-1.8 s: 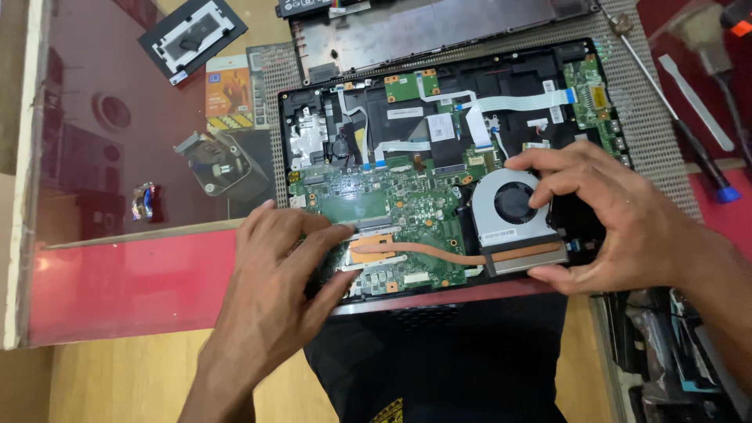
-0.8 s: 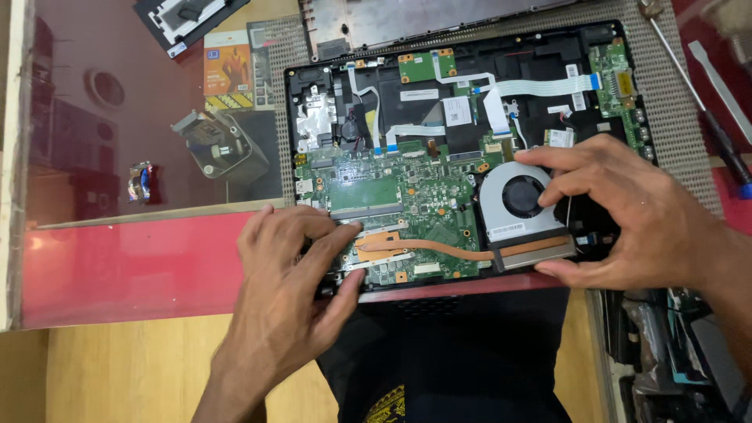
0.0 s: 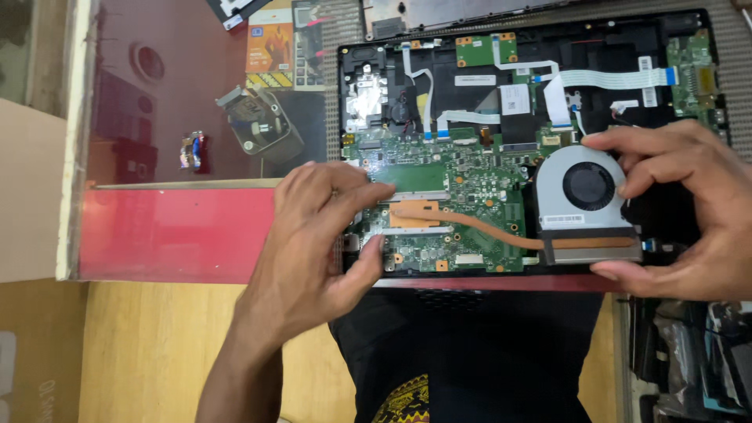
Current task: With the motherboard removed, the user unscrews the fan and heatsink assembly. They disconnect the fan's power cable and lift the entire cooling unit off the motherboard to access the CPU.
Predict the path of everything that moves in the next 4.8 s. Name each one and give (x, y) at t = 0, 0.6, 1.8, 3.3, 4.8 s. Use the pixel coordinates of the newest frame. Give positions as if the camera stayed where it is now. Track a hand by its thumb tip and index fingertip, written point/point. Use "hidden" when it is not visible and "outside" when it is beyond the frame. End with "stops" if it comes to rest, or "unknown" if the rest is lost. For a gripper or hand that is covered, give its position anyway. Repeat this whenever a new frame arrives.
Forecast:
left hand: (381, 244)/(391, 197) (356, 239)/(393, 203) (355, 240)/(386, 206) (360, 249)/(395, 221) (398, 240)/(400, 218)
right hand: (593, 281)/(626, 189) (602, 283)/(639, 209) (593, 282)/(636, 213) (589, 274)/(625, 212) (591, 289)/(579, 218)

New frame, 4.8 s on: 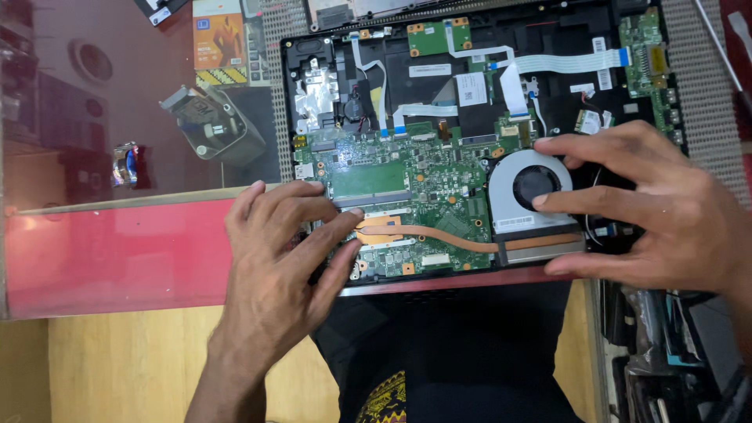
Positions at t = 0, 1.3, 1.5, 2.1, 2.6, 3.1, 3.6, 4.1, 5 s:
laptop fan and copper heatsink assembly: (513, 222) (522, 217) (521, 218) (485, 246) (463, 242) (456, 241) (464, 243) (467, 243) (460, 239)
right hand: (558, 280)/(543, 210) (557, 268)/(559, 220) (552, 270)/(559, 219) (481, 207)/(473, 187) (481, 201)/(482, 184) (481, 201)/(491, 191) (481, 190)/(491, 185) (481, 194)/(491, 189) (484, 192)/(486, 189)

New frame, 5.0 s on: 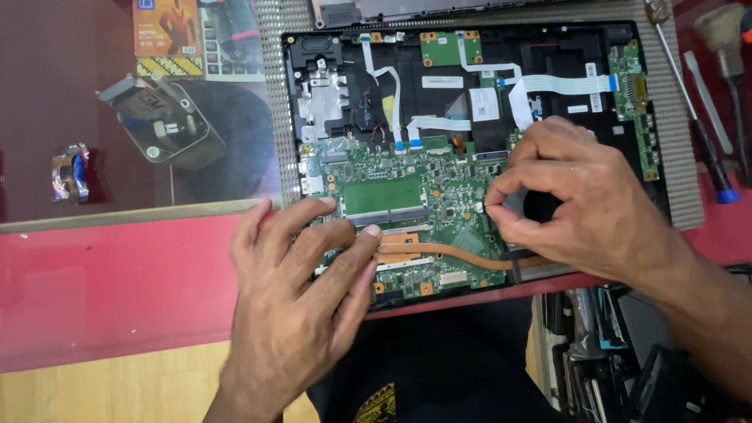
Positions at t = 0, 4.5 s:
laptop fan and copper heatsink assembly: (492, 263) (517, 245)
black screwdriver with blue cap: (698, 127) (594, 85)
left hand: (375, 263)/(377, 244) (403, 301)/(406, 264)
right hand: (493, 211)/(496, 208) (521, 160)/(589, 111)

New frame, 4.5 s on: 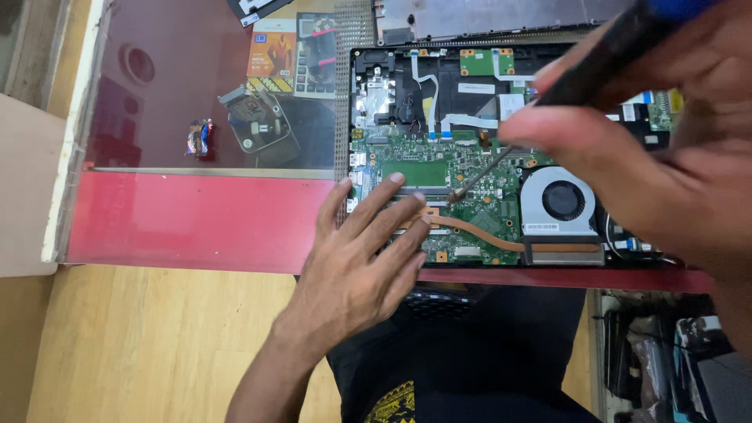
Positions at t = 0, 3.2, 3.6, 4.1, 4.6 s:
black screwdriver with blue cap: (582, 78) (459, 105) (452, 114) (455, 130) (453, 134)
left hand: (427, 261)/(432, 228) (414, 185)/(416, 158) (412, 200)/(410, 168) (402, 212)/(402, 185) (396, 218)/(403, 196)
right hand: (516, 129)/(572, 94) (537, 102)/(487, 88) (537, 122)/(486, 100) (517, 130)/(473, 93) (544, 137)/(515, 108)

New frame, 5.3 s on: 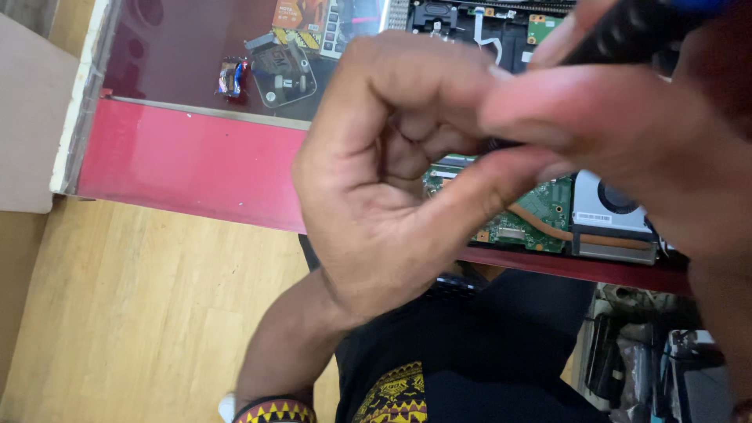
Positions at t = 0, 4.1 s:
black screwdriver with blue cap: (593, 49) (524, 20)
left hand: (548, 171)/(481, 108) (478, 52)/(531, 58)
right hand: (607, 135)/(542, 93) outside

